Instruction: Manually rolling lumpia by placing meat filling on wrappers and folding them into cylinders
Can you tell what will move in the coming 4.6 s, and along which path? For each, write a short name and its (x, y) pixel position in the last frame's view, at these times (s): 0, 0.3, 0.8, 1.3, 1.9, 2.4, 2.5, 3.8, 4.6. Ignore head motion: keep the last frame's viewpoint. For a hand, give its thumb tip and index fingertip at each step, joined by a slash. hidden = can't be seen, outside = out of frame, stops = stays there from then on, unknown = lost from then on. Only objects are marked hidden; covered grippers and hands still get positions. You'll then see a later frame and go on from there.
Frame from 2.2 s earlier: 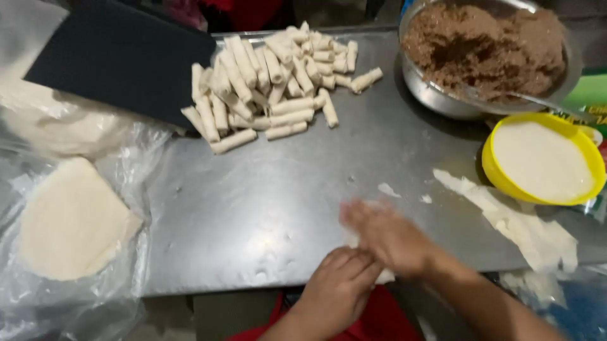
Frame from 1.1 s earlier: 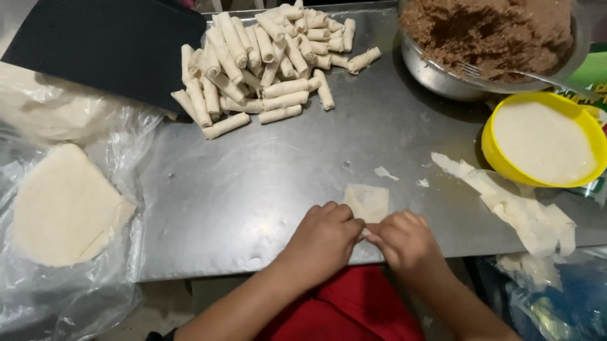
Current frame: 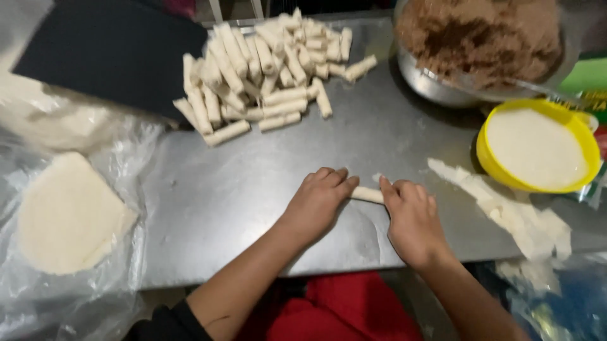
rolled lumpia: (366, 194) (372, 181) (374, 190) (376, 201) (295, 92) hidden hidden hidden hidden
stack of round lumpia wrappers: (72, 215) (72, 215) (72, 215) (72, 215) (72, 215) (72, 215) (66, 212) (278, 217) (368, 230)
left hand: (342, 192)/(356, 183) (378, 187)/(388, 169) (407, 178)/(376, 132) (371, 209)/(375, 191) (316, 109)/(316, 104) (171, 162)/(136, 125) (127, 218)/(97, 204) (282, 234)/(246, 186) (315, 221)/(322, 213)
right hand: (395, 204)/(381, 180) (418, 196)/(420, 156) (421, 195)/(411, 171) (376, 219)/(384, 185) (385, 204)/(393, 179) (384, 207)/(384, 186) (382, 207)/(382, 187) (339, 250)/(352, 189) (337, 233)/(340, 199)

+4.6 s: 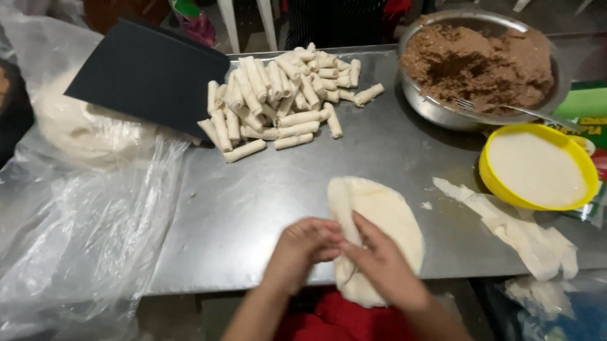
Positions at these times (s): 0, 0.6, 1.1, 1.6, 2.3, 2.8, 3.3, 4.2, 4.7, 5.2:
stack of round lumpia wrappers: (376, 237) (367, 242) (257, 227) (184, 203) stops
thin lumpia wrapper: hidden hidden (438, 228) (347, 244) (363, 238) (368, 240) (424, 228) (343, 227) (362, 233) (400, 250)
left hand: (325, 230)/(331, 224) (319, 230)/(324, 224) (213, 204)/(212, 200) (321, 241)/(322, 242) (359, 266)/(348, 245) (343, 239)/(342, 246) (236, 220)/(238, 206) (376, 249)/(372, 228) (348, 216)/(346, 215) (250, 208)/(221, 180)
right hand: (346, 242)/(349, 211) (354, 231)/(347, 223) (510, 223)/(512, 218) (338, 244)/(333, 221) (351, 261)/(345, 234) (359, 242)/(352, 251) (490, 210)/(468, 193) (397, 249)/(391, 233) (396, 229)/(390, 225) (454, 215)/(437, 203)

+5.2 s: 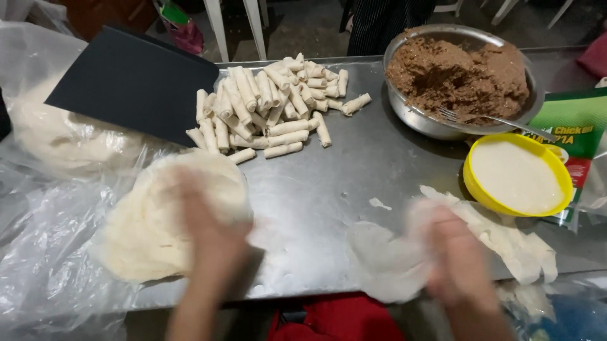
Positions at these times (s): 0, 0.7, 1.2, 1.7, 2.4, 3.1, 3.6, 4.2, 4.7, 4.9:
thin lumpia wrapper: (391, 260) (379, 215) (386, 217) (384, 217) (383, 215) (383, 215) (378, 220) (382, 205) (384, 204) (375, 201)
metal fork: (497, 120) (497, 120) (498, 116) (468, 168) (429, 235) (401, 227) (489, 131) stops
left hand: (240, 219)/(210, 191) (310, 209)/(332, 200) (392, 246)/(375, 187) (393, 244)/(374, 186) (367, 255)/(328, 185) (368, 256)/(334, 188) (349, 262)/(352, 258) (357, 228)/(361, 229) (346, 231)/(364, 213) (328, 220)/(336, 217)
right hand: (443, 225)/(426, 214) (369, 285)/(346, 266) (511, 116)/(516, 117) (488, 107)/(497, 107) (465, 256)/(439, 243) (429, 256)/(412, 237) (438, 213)/(424, 201) (383, 231)/(377, 229) (413, 241)/(404, 227) (393, 250)/(365, 222)

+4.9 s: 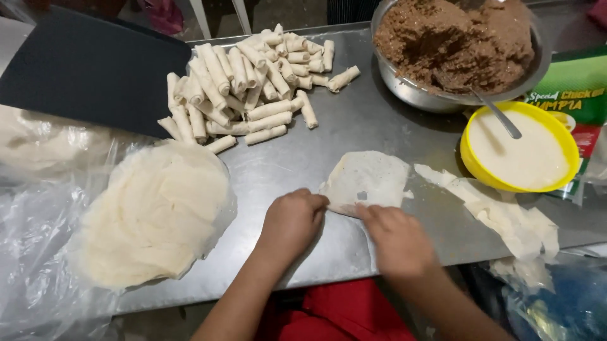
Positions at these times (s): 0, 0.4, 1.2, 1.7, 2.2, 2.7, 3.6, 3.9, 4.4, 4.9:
thin lumpia wrapper: (367, 186) (375, 186) (350, 218) (350, 226) (350, 224) (357, 211) (357, 192) (356, 174) (297, 116) (228, 49)
left hand: (317, 209)/(326, 205) (359, 237)/(376, 212) (366, 262)/(370, 240) (355, 295)/(364, 259) (329, 251)/(334, 246) (343, 228)/(336, 228) (341, 196)/(347, 199) (368, 192)/(372, 177) (382, 183)/(357, 139) (229, 63)/(220, 43)
right hand: (387, 235)/(357, 207) (403, 229)/(390, 209) (428, 209)/(424, 182) (373, 198)/(363, 178) (360, 264)/(360, 257) (367, 230)/(361, 223) (385, 211)/(367, 188) (395, 196)/(387, 160) (401, 204)/(402, 168) (395, 202)/(398, 169)

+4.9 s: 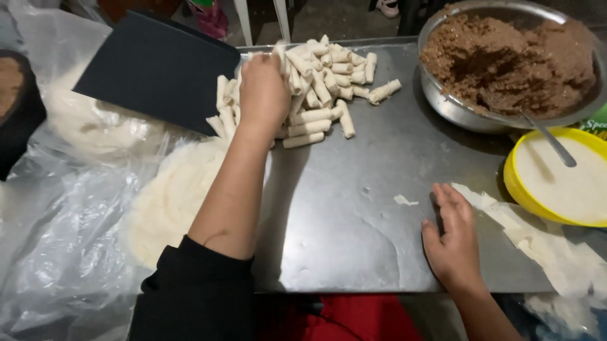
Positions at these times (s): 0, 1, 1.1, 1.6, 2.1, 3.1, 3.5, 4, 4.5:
thin lumpia wrapper: hidden (383, 237) (383, 228) (379, 230) (381, 231) (373, 231) stops
metal fork: (537, 128) (537, 128) (537, 128) (539, 136) (540, 144) (424, 252) (406, 245) hidden hidden
left hand: (280, 72)/(273, 53) (349, 201)/(351, 177) (370, 219)/(373, 191) (400, 264)/(384, 201) (401, 278)/(363, 186) (376, 278)/(328, 200) (378, 279)/(329, 199) (372, 288)/(333, 200) (366, 290)/(354, 224)
right hand: (429, 221)/(435, 187) (423, 204)/(425, 186) (415, 217)/(411, 203) (577, 122)/(579, 132) (578, 165)/(567, 151) (455, 269)/(426, 252) (435, 264)/(420, 249) (490, 135)/(472, 117) (499, 114)/(474, 75)

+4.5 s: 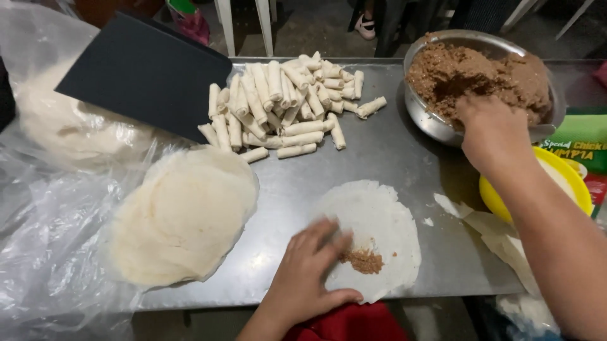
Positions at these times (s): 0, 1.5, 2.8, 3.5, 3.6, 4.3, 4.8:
thin lumpia wrapper: (365, 242) (358, 215) (361, 259) (365, 263) (361, 258) (362, 252) (363, 248)
left hand: (363, 298)/(350, 234) (323, 247)/(332, 231) (368, 303)/(377, 279) (370, 318)/(379, 285) (369, 321)/(378, 286) (347, 273)/(347, 268) (357, 273)/(355, 273)
right hand: (476, 132)/(453, 97) (370, 252)/(362, 228) (392, 263)/(377, 239) (381, 235)/(379, 213) (378, 259)/(374, 240) (378, 282)/(375, 272) (369, 278)/(368, 269)

